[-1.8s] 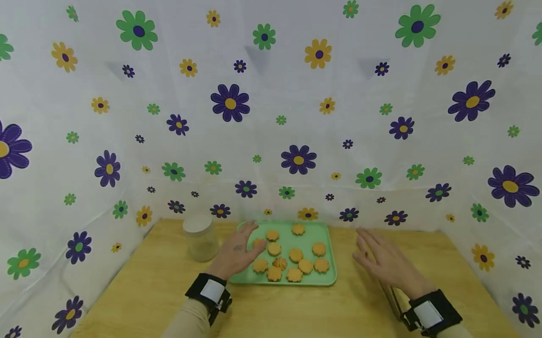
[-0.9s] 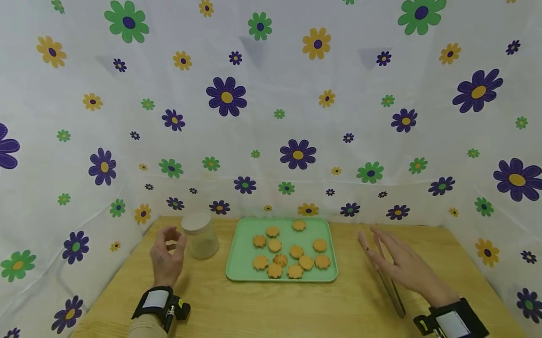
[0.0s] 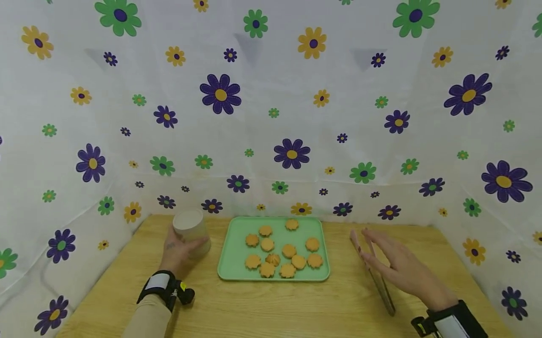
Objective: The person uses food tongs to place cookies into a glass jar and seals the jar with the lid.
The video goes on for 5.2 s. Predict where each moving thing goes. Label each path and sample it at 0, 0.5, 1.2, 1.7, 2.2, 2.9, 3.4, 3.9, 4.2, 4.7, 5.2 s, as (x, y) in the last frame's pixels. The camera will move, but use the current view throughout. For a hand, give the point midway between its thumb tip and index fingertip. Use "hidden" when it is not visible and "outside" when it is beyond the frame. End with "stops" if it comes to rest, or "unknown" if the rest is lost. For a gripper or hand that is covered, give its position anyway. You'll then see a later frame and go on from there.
clear glass jar: (193, 236) (204, 235) (249, 260) (283, 280) hidden hidden hidden hidden hidden hidden hidden
round white jar lid: (188, 218) (201, 219) (247, 239) (285, 260) (291, 279) (296, 309) stops
left hand: (190, 224) (205, 223) (247, 244) (279, 262) (289, 275) (295, 304) (300, 305) (299, 312) (299, 314) (296, 311) (297, 307)
right hand: (348, 238) (330, 242) (297, 246) (274, 258) (266, 272) (267, 302) (270, 301) (268, 307) (267, 311) stops

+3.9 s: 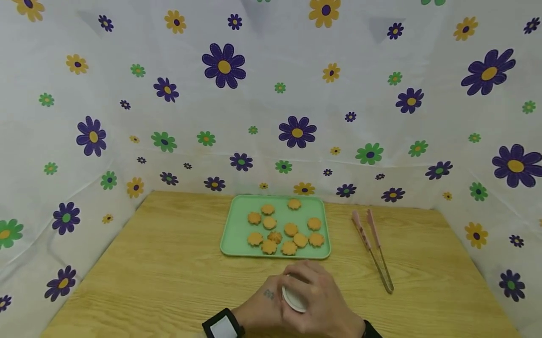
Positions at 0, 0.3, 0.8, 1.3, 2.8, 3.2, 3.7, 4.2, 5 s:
round white jar lid: (299, 293) (299, 293) (298, 289) (299, 290) (297, 265) stops
left hand: (300, 290) (300, 292) (297, 288) (298, 285) (294, 261) (294, 261) (292, 263) (290, 264) (295, 270)
right hand: (270, 284) (270, 288) (272, 287) (273, 290) (272, 253) (271, 255) (269, 258) (269, 264) (270, 260)

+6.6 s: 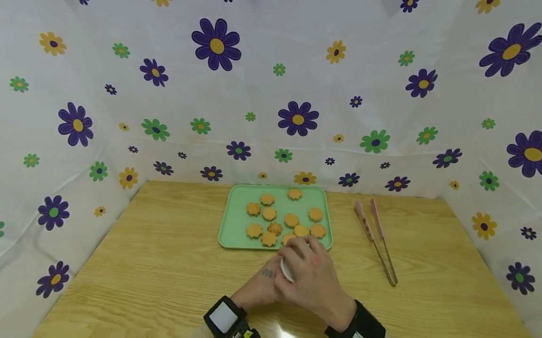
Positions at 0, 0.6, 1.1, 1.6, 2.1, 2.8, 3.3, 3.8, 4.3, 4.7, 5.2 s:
round white jar lid: (296, 265) (295, 268) (294, 272) (302, 265) (321, 258) (330, 275) (336, 283) (342, 281) (343, 287) stops
left hand: (293, 262) (294, 263) (293, 269) (292, 272) stops
right hand: (270, 256) (268, 264) (267, 271) (280, 256) (300, 242) (314, 250) (317, 256) (324, 254) (327, 263) (327, 263) (333, 251)

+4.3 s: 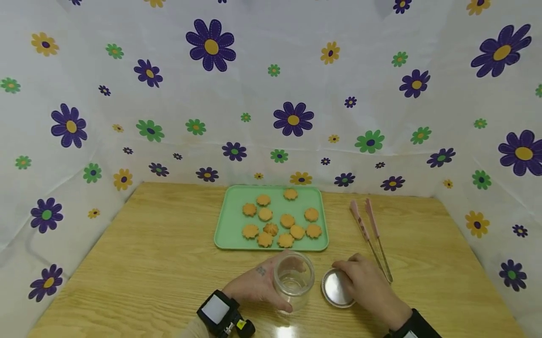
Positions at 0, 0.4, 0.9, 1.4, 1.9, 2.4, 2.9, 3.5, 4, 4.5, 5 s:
pink-tipped metal tongs: (371, 238) (371, 238) (371, 238) (371, 236) (372, 237) (368, 240) (355, 244) (347, 241) stops
right hand: (324, 263) (323, 262) (329, 251) (354, 231) (356, 238) (355, 239) (342, 242) (336, 240) stops

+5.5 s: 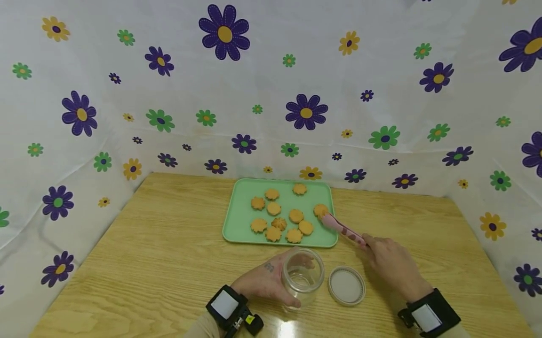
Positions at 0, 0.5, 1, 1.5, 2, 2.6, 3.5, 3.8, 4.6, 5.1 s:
pink-tipped metal tongs: (357, 239) (359, 239) (363, 243) (362, 252) (360, 267) (351, 276) (349, 278) (349, 278) (347, 277) (352, 259)
flower-shaped cookie: (326, 221) (327, 220) (327, 219) (322, 224) (318, 243) (305, 259) (301, 264) (300, 265) (297, 278) (297, 278)
right hand: (347, 240) (349, 238) (354, 243) (354, 251) (356, 265) (348, 274) (349, 275) (351, 276) (347, 276) (349, 258)

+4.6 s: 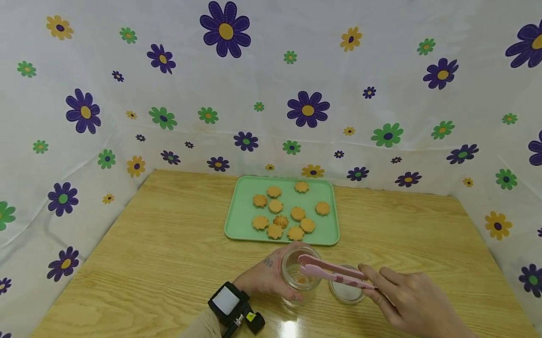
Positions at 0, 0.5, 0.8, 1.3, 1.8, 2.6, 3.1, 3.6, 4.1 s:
pink-tipped metal tongs: (347, 275) (353, 257) (352, 243) (341, 238) (340, 235) (340, 230) (343, 234) (353, 237) (354, 257)
flower-shaped cookie: (307, 224) (307, 224) (307, 224) (307, 224) (309, 223) (312, 214) (314, 216) (319, 213) (314, 231)
right hand: (348, 274) (349, 257) (344, 243) (333, 236) (330, 231) (335, 235) (338, 238) (347, 239) (351, 256)

